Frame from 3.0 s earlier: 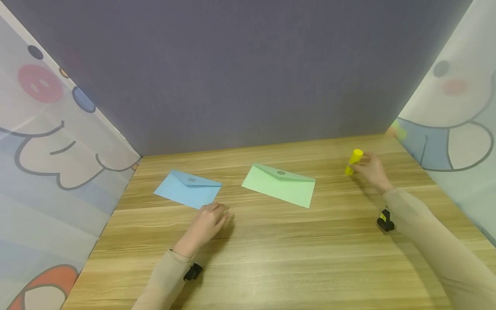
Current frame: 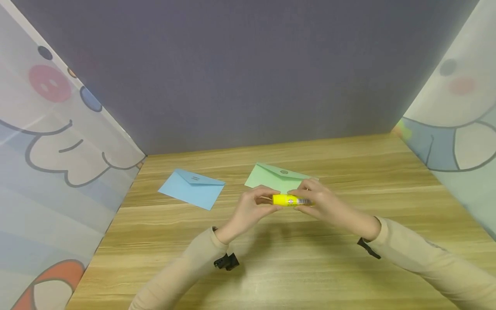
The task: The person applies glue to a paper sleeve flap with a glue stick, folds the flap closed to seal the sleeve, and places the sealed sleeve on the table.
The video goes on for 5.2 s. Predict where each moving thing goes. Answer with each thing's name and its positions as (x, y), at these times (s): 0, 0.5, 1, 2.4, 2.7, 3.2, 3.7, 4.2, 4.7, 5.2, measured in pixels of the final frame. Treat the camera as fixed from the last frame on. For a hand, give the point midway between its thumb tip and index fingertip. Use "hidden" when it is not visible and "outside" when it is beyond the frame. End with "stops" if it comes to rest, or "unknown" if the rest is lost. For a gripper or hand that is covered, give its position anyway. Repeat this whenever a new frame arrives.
yellow glue stick: (296, 201) (297, 200) (298, 198) (311, 198) (312, 197) (317, 196) (315, 194) (316, 194) (314, 192) (312, 186)
yellow glue stick cap: (278, 200) (274, 199) (258, 191) (192, 183) (179, 189) (178, 203) (179, 210) (179, 214) stops
left hand: (282, 204) (277, 203) (261, 195) (189, 183) (175, 191) (173, 204) (174, 212) (175, 217) (177, 214) (192, 196)
right hand: (294, 206) (295, 205) (298, 203) (310, 204) (311, 202) (315, 201) (315, 198) (316, 194) (315, 192) (313, 185)

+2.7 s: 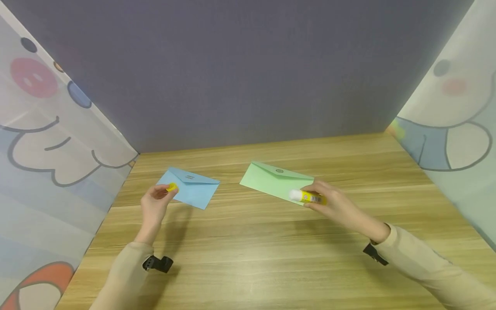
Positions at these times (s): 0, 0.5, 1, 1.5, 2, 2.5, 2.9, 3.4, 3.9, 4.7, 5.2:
yellow glue stick: (308, 197) (313, 196) (311, 194) (312, 194) (310, 192) (308, 185) (305, 179) (307, 178) (306, 183) stops
yellow glue stick cap: (173, 189) (172, 203) (172, 210) (173, 215) stops
left hand: (168, 191) (167, 204) (167, 212) (168, 217) (170, 214) (186, 196) (226, 191) (273, 194) (295, 200) (291, 205) (294, 204)
right hand: (307, 202) (311, 201) (311, 198) (312, 194) (311, 192) (309, 185) (307, 176) (310, 175) (307, 180) (303, 185) (305, 184)

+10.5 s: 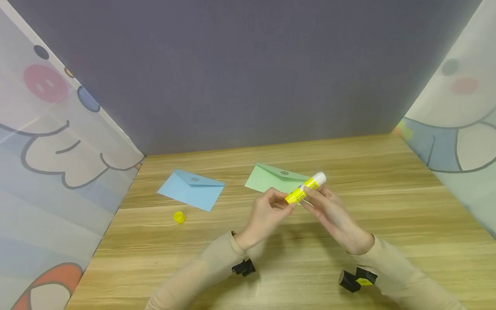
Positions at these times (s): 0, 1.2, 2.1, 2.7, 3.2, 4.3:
yellow glue stick: (305, 189) (305, 189) (319, 183) (328, 184) (332, 185) (334, 184)
light green envelope: (282, 185) (282, 185) (282, 185) (282, 185) (282, 186) (281, 199)
left hand: (293, 205) (292, 205) (270, 196) (261, 188) (263, 183) (256, 203)
right hand: (308, 186) (305, 186) (322, 183) (331, 186) (335, 185) (336, 185)

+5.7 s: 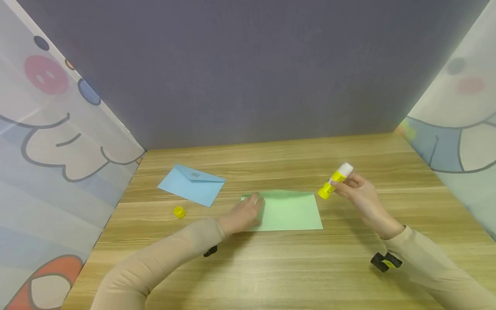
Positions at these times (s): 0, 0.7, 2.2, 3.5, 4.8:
yellow glue stick: (336, 181) (338, 181) (303, 184) (282, 181) (265, 191)
right hand: (337, 182) (340, 181) (305, 188) (278, 184) (263, 196)

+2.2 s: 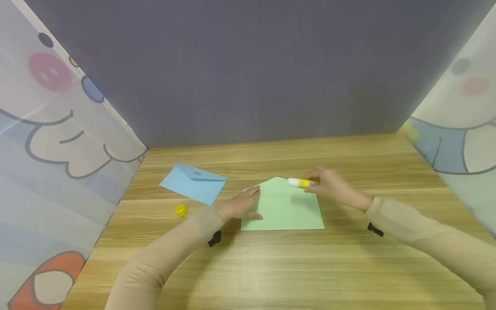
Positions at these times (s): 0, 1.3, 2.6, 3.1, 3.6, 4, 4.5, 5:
yellow glue stick: (305, 183) (284, 181) (267, 191) (267, 192) (281, 192) (290, 192) (273, 192) (269, 192)
right hand: (307, 187) (281, 184) (265, 195) (265, 197) (278, 197) (289, 196) (270, 197) (266, 195)

